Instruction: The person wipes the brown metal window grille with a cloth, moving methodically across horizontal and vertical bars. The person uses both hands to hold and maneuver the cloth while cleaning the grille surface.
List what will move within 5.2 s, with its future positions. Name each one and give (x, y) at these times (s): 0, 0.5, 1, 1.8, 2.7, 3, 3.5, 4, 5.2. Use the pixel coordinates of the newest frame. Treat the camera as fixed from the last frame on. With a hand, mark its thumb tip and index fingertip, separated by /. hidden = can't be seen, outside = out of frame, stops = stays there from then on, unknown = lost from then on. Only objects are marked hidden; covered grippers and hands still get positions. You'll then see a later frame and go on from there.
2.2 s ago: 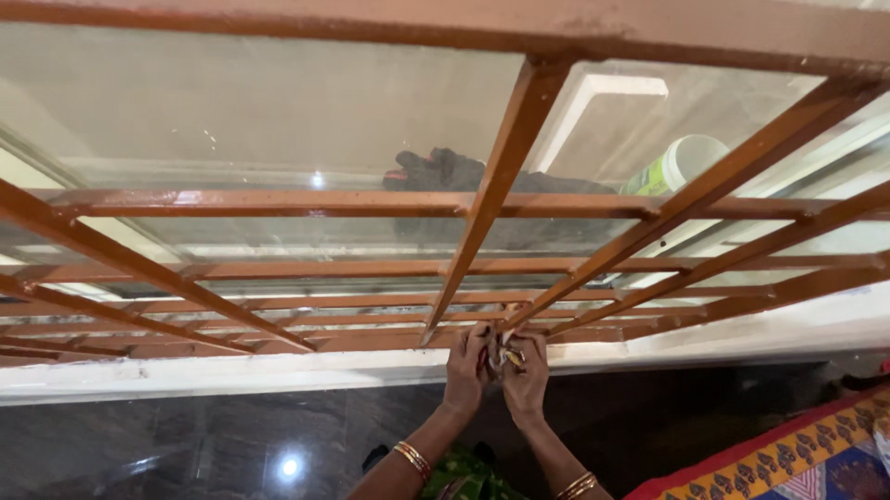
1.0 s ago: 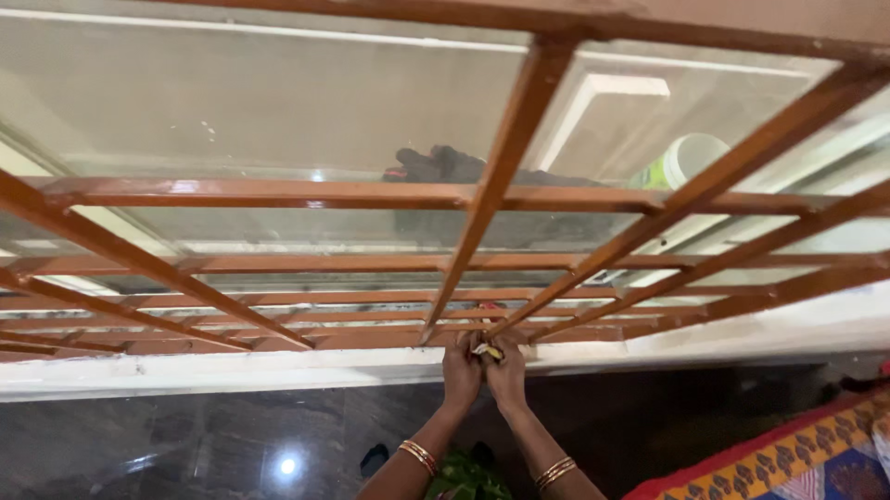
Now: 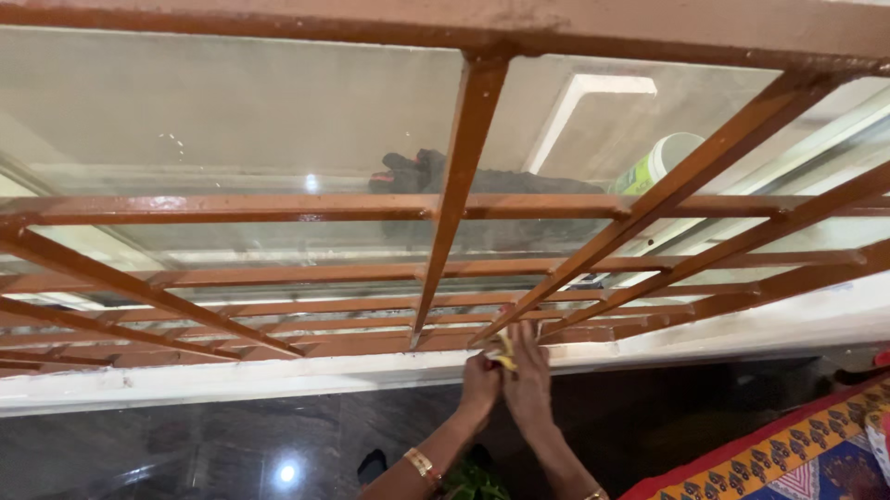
red, yellow and white patterned cloth: (505, 353) (507, 352) (486, 347) (457, 342) (508, 316) (514, 332) (540, 304) (542, 307) (644, 257)
left hand: (498, 360)/(505, 354) (499, 361)/(503, 365) (468, 371)/(472, 372) (451, 364)/(455, 360) (499, 344)/(504, 344) (511, 359)/(511, 350) (535, 340)/(540, 317) (537, 339)/(539, 326) (628, 314)/(635, 312)
right hand: (506, 358)/(510, 323) (506, 359)/(510, 320) (478, 369)/(479, 334) (457, 359)/(453, 329) (503, 336)/(506, 295) (520, 353)/(520, 321) (536, 329)/(546, 287) (548, 333)/(549, 297) (649, 299)/(668, 245)

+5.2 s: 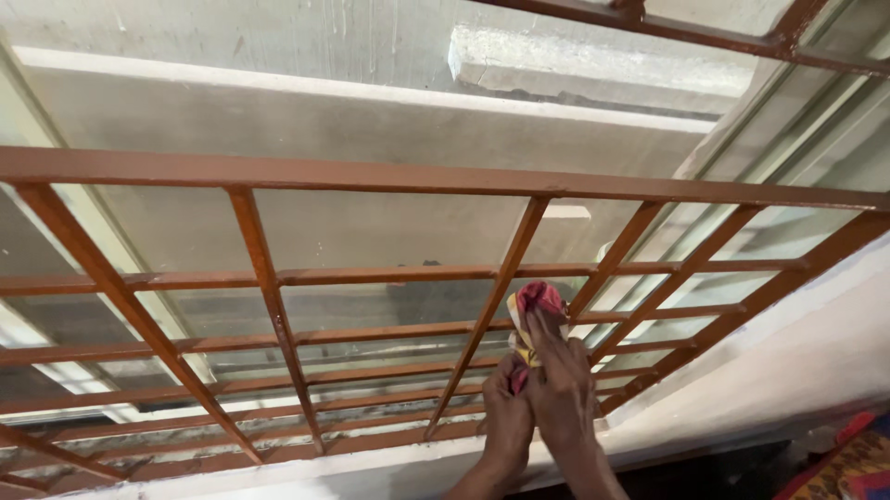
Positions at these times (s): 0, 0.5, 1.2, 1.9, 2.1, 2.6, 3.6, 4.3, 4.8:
red, yellow and white patterned cloth: (530, 324) (590, 280) (489, 283) (575, 274) (526, 272) (562, 338) (529, 371) (509, 381) (485, 387)
left hand: (534, 379)/(538, 376) (590, 340)/(595, 334) (508, 348)/(497, 329) (578, 363)/(581, 335) (534, 359)/(526, 341) (550, 402)/(544, 405) (519, 412)/(523, 420) (510, 422)/(512, 423) (489, 439)/(494, 428)
right hand: (537, 360)/(533, 310) (578, 315)/(597, 263) (500, 331)/(493, 282) (560, 316)/(567, 266) (518, 334)/(518, 280) (544, 372)/(552, 333) (515, 398)/(516, 367) (512, 406)/(507, 375) (484, 415)/(485, 375)

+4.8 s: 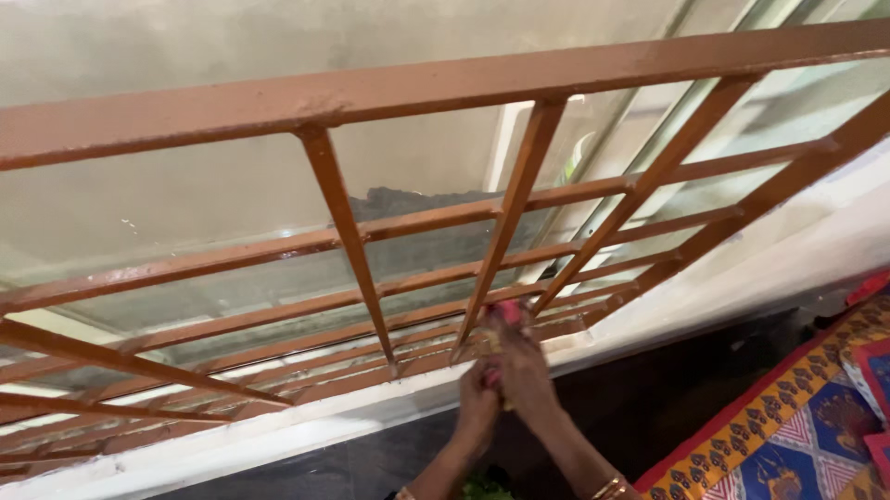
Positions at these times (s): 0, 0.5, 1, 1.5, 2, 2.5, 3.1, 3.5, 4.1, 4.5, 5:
red, yellow and white patterned cloth: (499, 331) (474, 372) (495, 412) (472, 442) (453, 416) (452, 389) (444, 383) (471, 372) (485, 366) (479, 355) (485, 352)
left hand: (506, 380)/(511, 369) (475, 404)/(479, 404) (482, 432)/(481, 427) (462, 438)/(467, 428) (415, 412)/(411, 394) (446, 407)/(410, 380) (429, 384)/(418, 368) (460, 373)/(458, 377) (472, 369)/(468, 366) (471, 368)/(462, 336) (474, 367)/(465, 339)
right hand: (501, 358)/(500, 320) (472, 393)/(464, 363) (520, 413)/(517, 393) (489, 417)/(471, 409) (480, 428)/(474, 397) (482, 386)/(481, 364) (453, 372)/(454, 363) (480, 368)/(478, 362) (496, 364)/(493, 355) (493, 352)/(494, 331) (495, 356)/(492, 335)

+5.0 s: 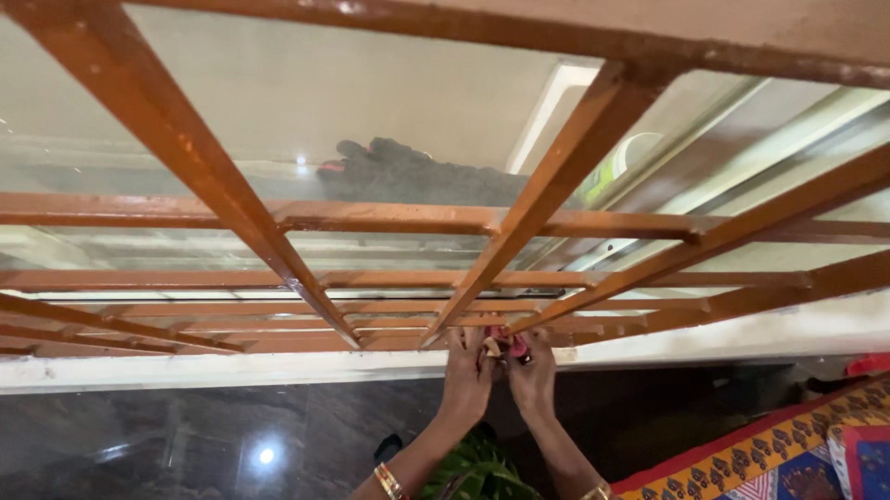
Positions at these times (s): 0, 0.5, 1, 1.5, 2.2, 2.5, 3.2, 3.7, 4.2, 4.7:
red, yellow and white patterned cloth: (502, 343) (504, 347) (538, 339) (552, 333) (556, 345) (593, 355) (643, 325) (652, 328) (698, 314) (689, 299)
left hand: (489, 355)/(486, 325) (493, 353)/(489, 338) (527, 351)/(520, 329) (541, 347)/(539, 312) (539, 364)/(546, 329) (587, 372)/(580, 333) (610, 345)/(618, 305) (628, 343)/(637, 310) (667, 331)/(683, 295) (678, 313)/(696, 275)
right hand: (508, 349)/(511, 327) (512, 352)/(515, 333) (561, 344)/(576, 319) (558, 341)/(573, 315) (551, 349)/(573, 331) (583, 355)/(612, 341) (634, 331)/(663, 310) (646, 330)/(676, 311) (691, 321)/(734, 315) (663, 310)/(707, 290)

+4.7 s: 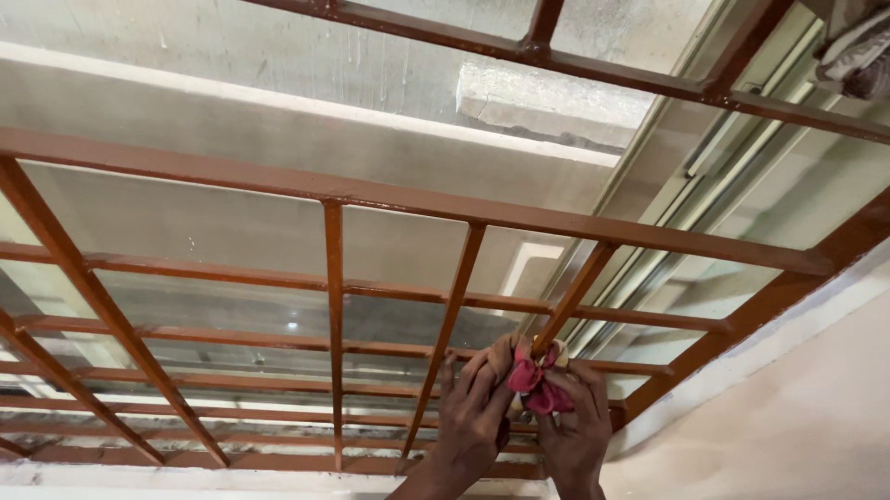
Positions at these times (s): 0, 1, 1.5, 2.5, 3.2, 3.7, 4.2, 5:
red, yellow and white patterned cloth: (534, 375) (522, 385) (558, 320) (467, 175) (778, 216) (637, 293) (559, 278) (622, 339)
left hand: (519, 387)/(520, 351) (506, 395)/(511, 365) (547, 333)/(544, 287) (451, 226)/(447, 136) (761, 238)/(767, 189) (613, 353)/(621, 301) (529, 333)/(523, 306) (597, 391)/(604, 351)
right hand: (530, 390)/(551, 366) (521, 393)/(538, 373) (549, 330)/(580, 304) (461, 205)/(486, 152) (764, 256)/(788, 206) (635, 347)/(638, 311) (561, 324)/(568, 285) (616, 397)/(614, 362)

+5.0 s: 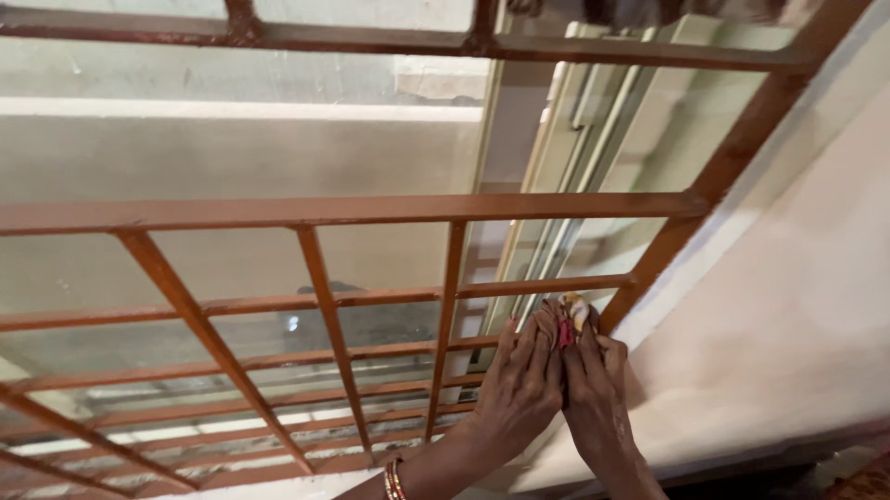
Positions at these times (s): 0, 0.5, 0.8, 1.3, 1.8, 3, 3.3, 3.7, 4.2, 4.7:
red, yellow and white patterned cloth: (567, 319) (456, 342) (546, 320) (524, 357) (468, 381) (431, 414) (467, 407) (468, 426) (395, 458) (413, 476)
left hand: (548, 375)/(550, 335) (436, 399)/(439, 373) (537, 366)/(530, 341) (511, 400)/(508, 368) (471, 408)/(460, 392) (427, 456)/(430, 431) (460, 448)/(461, 419) (455, 469)/(458, 440) (388, 495)/(387, 475) outside/(418, 491)
right hand: (570, 378)/(564, 343) (468, 389)/(462, 363) (538, 356)/(543, 337) (529, 395)/(523, 358) (470, 396)/(464, 375) (441, 449)/(433, 421) (480, 436)/(476, 413) (481, 463)/(472, 431) (396, 481)/(392, 459) outside/(422, 473)

